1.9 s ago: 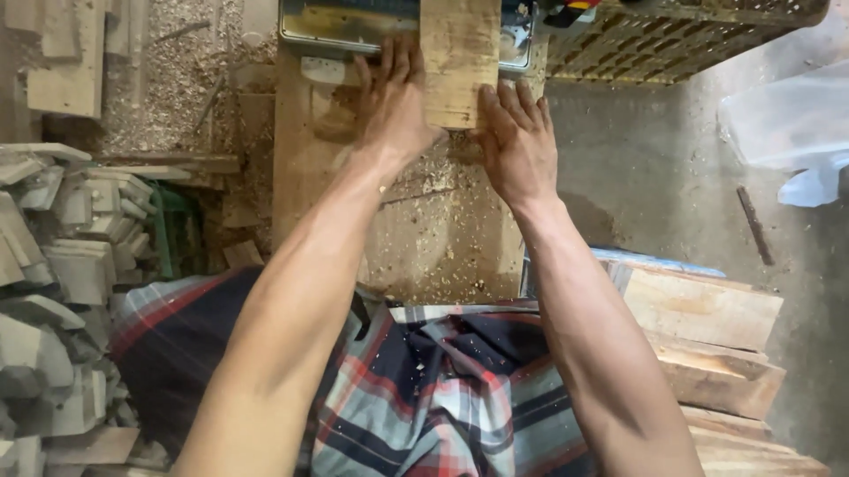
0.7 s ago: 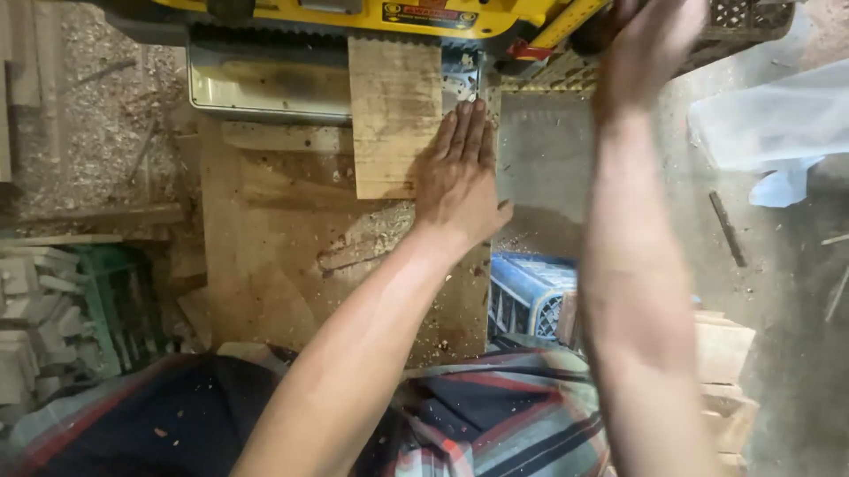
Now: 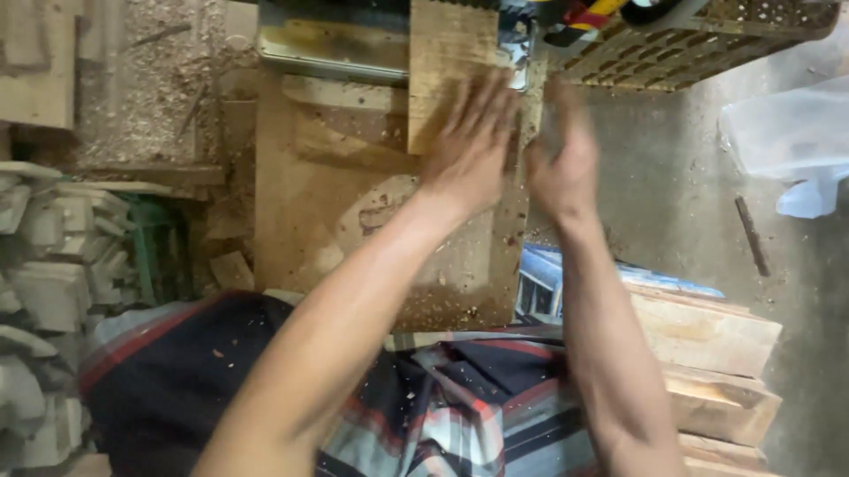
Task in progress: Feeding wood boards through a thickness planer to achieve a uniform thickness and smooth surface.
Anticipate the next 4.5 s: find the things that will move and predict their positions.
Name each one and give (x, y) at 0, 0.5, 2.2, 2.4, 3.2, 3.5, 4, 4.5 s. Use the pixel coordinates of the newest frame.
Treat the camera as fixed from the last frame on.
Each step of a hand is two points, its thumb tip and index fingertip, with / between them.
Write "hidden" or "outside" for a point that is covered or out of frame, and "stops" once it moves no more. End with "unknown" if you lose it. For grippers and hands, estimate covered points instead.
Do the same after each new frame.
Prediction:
pale wood board with saw marks: (451, 73) (449, 74) (449, 33) (453, 35) (446, 29) (455, 26) (454, 34) (444, 25)
gray planer handwheel: (659, 9) hidden hidden outside outside outside (657, 10) (657, 10)
left hand: (488, 153)/(510, 90) (434, 139)/(422, 81) (474, 102)/(485, 68) (461, 108)/(488, 73) (458, 95)/(470, 74) (443, 111)/(472, 77) (431, 104)/(407, 45) (402, 66)/(397, 63)
right hand: (544, 144)/(559, 78) (467, 135)/(470, 107) unknown

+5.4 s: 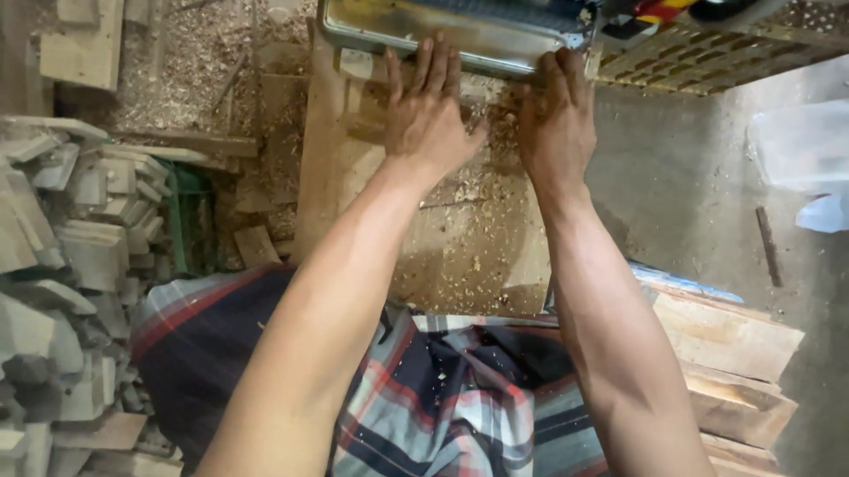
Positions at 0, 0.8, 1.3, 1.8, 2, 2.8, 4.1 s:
left hand: (490, 118)/(454, 47) (486, 137)/(456, 51) (484, 137)/(455, 50) (482, 138)/(455, 50) (483, 139)/(455, 50) (531, 147)/(518, 55) (552, 143)/(562, 56)
right hand: (531, 88)/(547, 56) (528, 112)/(549, 55) (532, 114)/(550, 54) (533, 120)/(551, 53) (534, 119)/(551, 54) (554, 107)/(559, 66) unknown

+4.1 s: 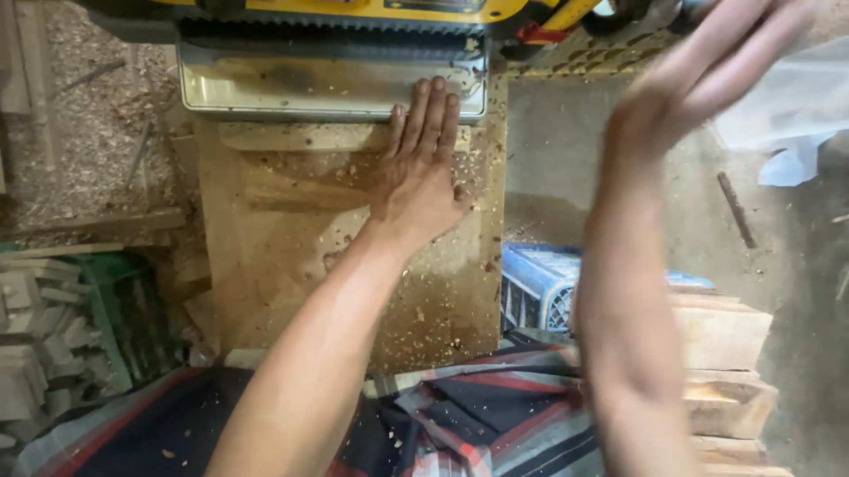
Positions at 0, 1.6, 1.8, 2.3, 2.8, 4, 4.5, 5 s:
light tan wood board: (716, 338) (716, 338) (716, 338) (716, 338) (738, 360) (440, 255) (380, 220) (377, 149)
gray planer handwheel: (617, 13) hidden hidden hidden hidden (623, 32) stops
left hand: (466, 182)/(452, 94) (468, 175)/(452, 87) (472, 168)/(459, 85) (591, 269)/(561, 237) (648, 343)/(639, 312) (407, 295)/(389, 278) (380, 301)/(358, 262) (371, 228)/(362, 173)

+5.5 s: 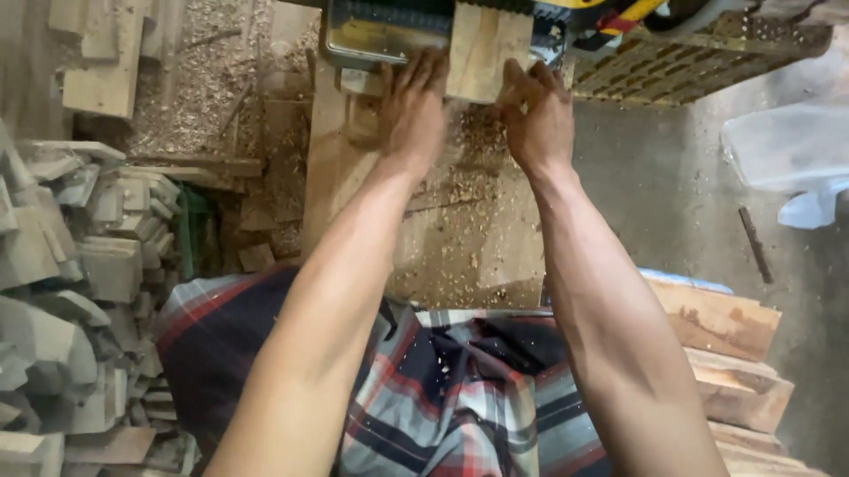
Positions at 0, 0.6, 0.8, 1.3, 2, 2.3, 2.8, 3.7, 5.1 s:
light tan wood board: (492, 33) (495, 14) (496, 5) (501, 7) hidden hidden hidden hidden hidden
wood board with dark stain: (711, 318) (711, 318) (711, 318) (711, 318) (711, 318) (711, 318) (711, 318) (711, 318) (790, 335)
left hand: (459, 99)/(446, 51) (459, 63)/(451, 54) (465, 49)/(449, 47) (489, 81)/(470, 33) (483, 85)/(474, 14) (484, 133)/(465, 50) (482, 135)/(461, 54) (509, 145)/(473, 66) (802, 336)/(767, 331)
right hand: (509, 98)/(515, 57) (509, 67)/(530, 64) (501, 55)/(534, 56) (502, 78)/(523, 40) (502, 84)/(521, 28) (521, 130)/(521, 57) (506, 123)/(520, 59) (504, 146)/(531, 99) (802, 382)/(796, 370)

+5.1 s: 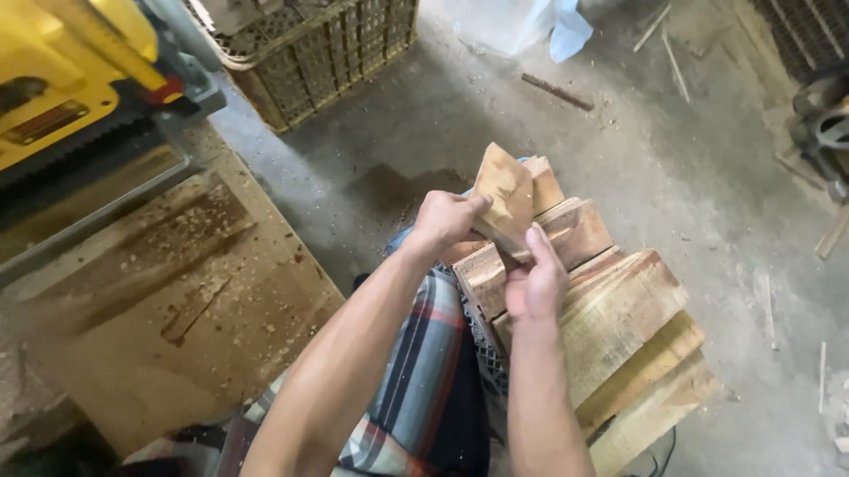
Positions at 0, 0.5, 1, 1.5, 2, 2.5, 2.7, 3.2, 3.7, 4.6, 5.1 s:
wood board with dark stain: (503, 199) (381, 190) (289, 226) (223, 300) (190, 326) stops
pale yellowish wood board: (617, 325) (617, 325) (617, 325) (617, 325) (617, 325) (628, 336) (662, 357) (678, 354) (638, 346) (530, 270) (220, 241)
left hand: (491, 202)/(486, 210) (372, 244)/(367, 230) (253, 300)/(251, 274) (131, 346)/(137, 327) (475, 327)/(483, 281) (592, 391)/(588, 349) (652, 410)/(634, 372) (659, 380)/(657, 360) (645, 427)/(623, 390) (514, 301)/(501, 270) (232, 308)/(203, 281)
right hand: (531, 229)/(533, 218) (420, 246)/(431, 216) (299, 308)/(318, 265) (252, 371)/(252, 337) (576, 351)/(619, 329) (618, 401)/(637, 377) (682, 430)/(685, 398) (713, 438)/(708, 398) (632, 476)/(650, 432) (569, 344)/(561, 307) (282, 300)/(275, 257)

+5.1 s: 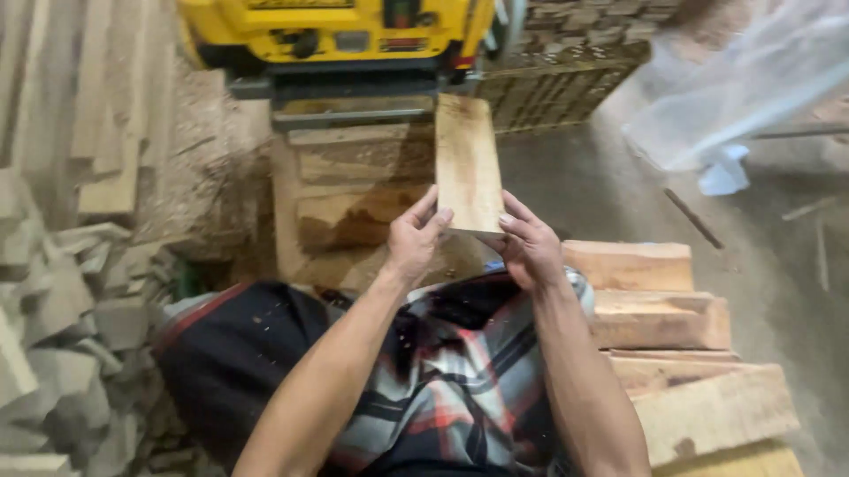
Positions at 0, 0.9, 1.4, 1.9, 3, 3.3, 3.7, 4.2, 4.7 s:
pale yellowish wood board: (468, 164) (407, 110) (405, 90) (416, 75) (404, 70) (404, 72) (408, 71) hidden hidden
left hand: (454, 211)/(438, 186) (403, 174)/(388, 134) (400, 141)/(380, 106) (396, 121)/(374, 100) (393, 94)/(382, 94) (392, 86)/(377, 92) (388, 78)/(373, 83) (398, 142)/(371, 104) (398, 151)/(372, 104)
right hand: (499, 219)/(502, 192) (417, 168)/(425, 132) (419, 136)/(429, 97) (430, 125)/(444, 85) (424, 113)/(414, 76) (423, 92)/(431, 82) (420, 125)/(419, 95) stops

